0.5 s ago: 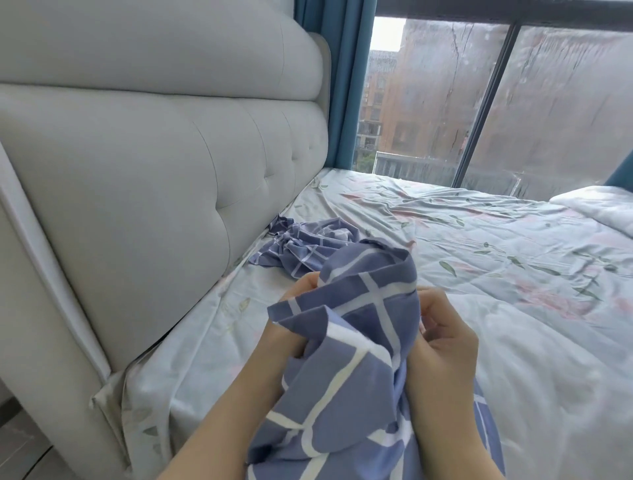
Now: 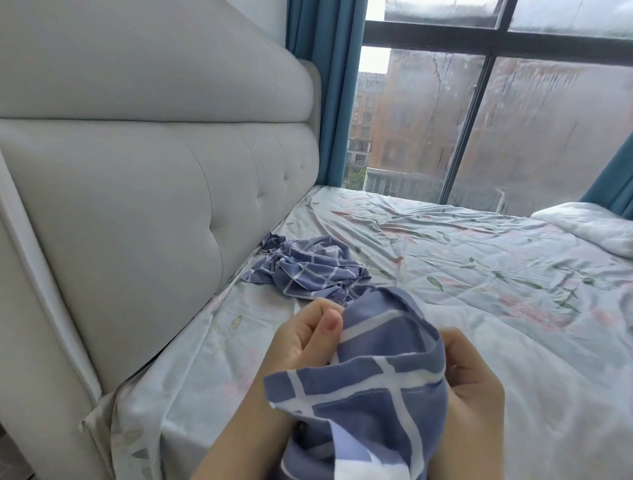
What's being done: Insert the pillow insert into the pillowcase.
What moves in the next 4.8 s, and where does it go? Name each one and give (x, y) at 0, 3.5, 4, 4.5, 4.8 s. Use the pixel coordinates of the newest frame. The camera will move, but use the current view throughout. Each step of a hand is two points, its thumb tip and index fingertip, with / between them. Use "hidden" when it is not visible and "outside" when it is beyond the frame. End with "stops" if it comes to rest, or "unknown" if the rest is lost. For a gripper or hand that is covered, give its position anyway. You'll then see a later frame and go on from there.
blue checked pillowcase: (371, 391) (353, 462) (342, 462) stops
left hand: (359, 326)/(353, 341) (353, 382)/(341, 399) unknown
right hand: (395, 345)/(409, 377) (386, 368)/(376, 390) (363, 375)/(364, 392) (367, 377)/(363, 401) (374, 373)/(363, 395)

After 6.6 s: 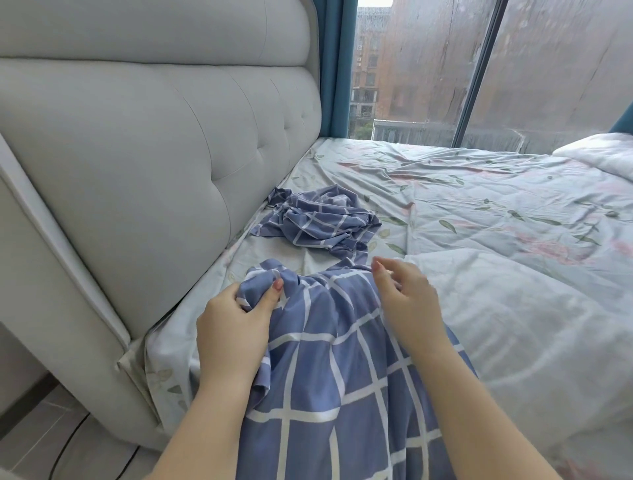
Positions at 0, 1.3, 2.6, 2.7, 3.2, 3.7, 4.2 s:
blue checked pillowcase: (341, 371) (353, 335) (331, 340) (334, 341) (343, 325) (344, 335) (339, 318)
left hand: (277, 275)/(269, 298) (258, 257)/(259, 267) (238, 223)/(287, 236) (238, 230)/(292, 234) (289, 255)/(322, 258) (328, 284)/(330, 272) (334, 295)/(326, 298)
right hand: (376, 263)/(369, 267) (418, 229)/(421, 253) (329, 274)/(326, 267) (326, 273)/(321, 261) (351, 257)/(346, 267) (344, 262)/(349, 289) (292, 301)/(323, 279)

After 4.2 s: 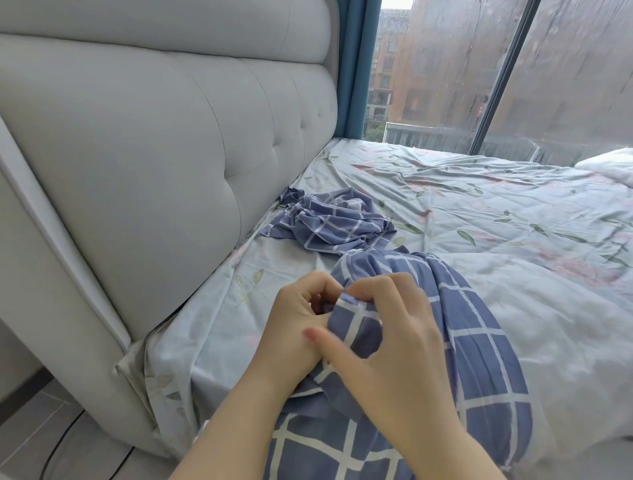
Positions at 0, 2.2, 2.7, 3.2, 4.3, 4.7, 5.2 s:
blue checked pillowcase: (361, 341) (371, 361) (378, 360) (369, 358) (357, 365) (358, 363) (364, 360)
right hand: (311, 320)/(345, 296) (391, 284)/(379, 303) (412, 278)/(406, 296) (404, 277)/(401, 288) (352, 285)/(355, 300) (371, 281)/(377, 287) (394, 281)/(396, 283)

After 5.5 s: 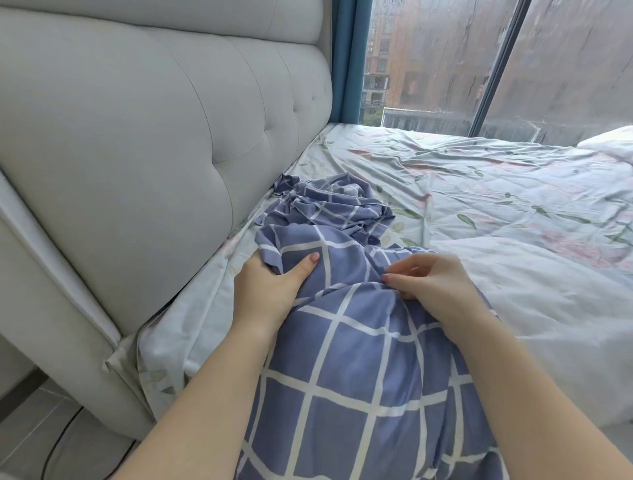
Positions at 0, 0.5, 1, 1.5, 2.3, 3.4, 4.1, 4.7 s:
blue checked pillowcase: (361, 351) (359, 342) (361, 341) (361, 333) (367, 338) (361, 350) (363, 356) (369, 333)
left hand: (314, 248)/(294, 255) (331, 265)/(320, 239) (315, 247)/(296, 247) (318, 249)/(303, 250) (345, 263)/(308, 246) (309, 268)/(307, 294) (305, 305)/(292, 322) (300, 281)/(288, 299)
right hand: (382, 281)/(387, 278) (353, 245)/(360, 265) (396, 239)/(403, 258) (416, 253)/(428, 258) (393, 243)/(419, 267) (366, 288)/(408, 319) (413, 356)/(452, 378) (436, 315)/(450, 335)

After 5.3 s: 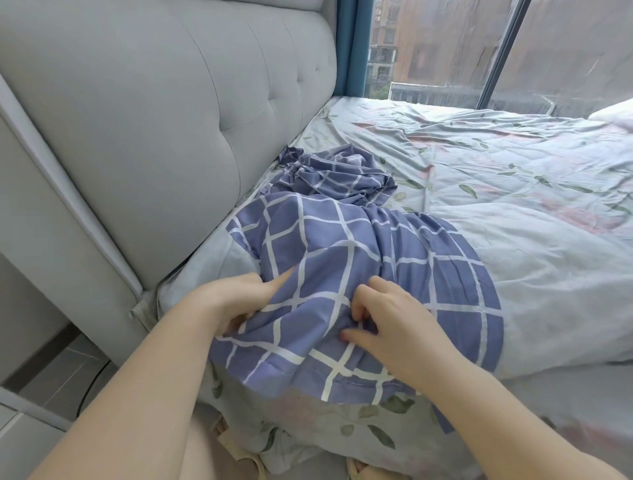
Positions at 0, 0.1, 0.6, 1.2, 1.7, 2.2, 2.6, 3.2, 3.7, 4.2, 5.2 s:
blue checked pillowcase: (356, 287) (354, 289) (361, 298) (353, 262) (351, 270) (351, 271) (349, 271) (352, 269) (353, 272) (357, 276) (360, 282)
left hand: (307, 266)/(285, 303) (310, 282)/(282, 311) (314, 281)/(289, 309) (273, 209)/(275, 209) (284, 239)/(271, 262) (276, 258)/(274, 258) (285, 255)/(283, 260) (289, 245)/(291, 252) (289, 239)/(282, 244) (324, 298)/(325, 291) (345, 284)/(350, 270)
right hand: (335, 328)/(358, 316) (341, 319)/(362, 319) (386, 337)/(403, 336) (383, 284)/(390, 284) (365, 308)/(379, 302) (415, 306)/(438, 307) (393, 303)/(392, 287) (374, 322)/(388, 320) (397, 313)/(412, 310) (384, 309)/(393, 308) (385, 315)/(386, 301)

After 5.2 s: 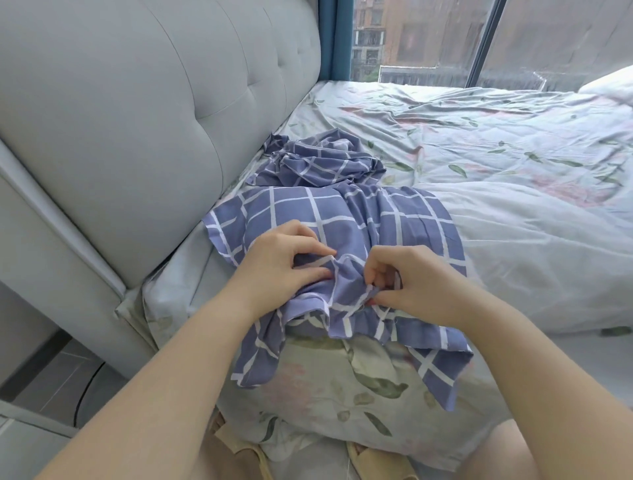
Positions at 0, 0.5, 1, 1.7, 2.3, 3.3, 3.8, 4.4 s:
blue checked pillowcase: (346, 267) (349, 264) (342, 266) (342, 263) (341, 265) (363, 249) (348, 271) (368, 252)
white pillow insert: (539, 257) (539, 257) (539, 257) (539, 257) (539, 257) (599, 240) (550, 245) (582, 260)
left hand: (331, 271)/(335, 256) (359, 240)/(356, 239) (320, 246)/(305, 230) (303, 217)/(296, 208) (287, 211)/(274, 226) (254, 191)/(243, 216) (268, 223)/(237, 252) (293, 226)/(275, 253)
right hand: (373, 300)/(373, 286) (355, 265)/(384, 273) (377, 273)/(393, 274) (367, 239)/(378, 254) (345, 252)/(353, 266) (515, 217)/(525, 210) (458, 275)/(465, 302) (491, 240)/(471, 276)

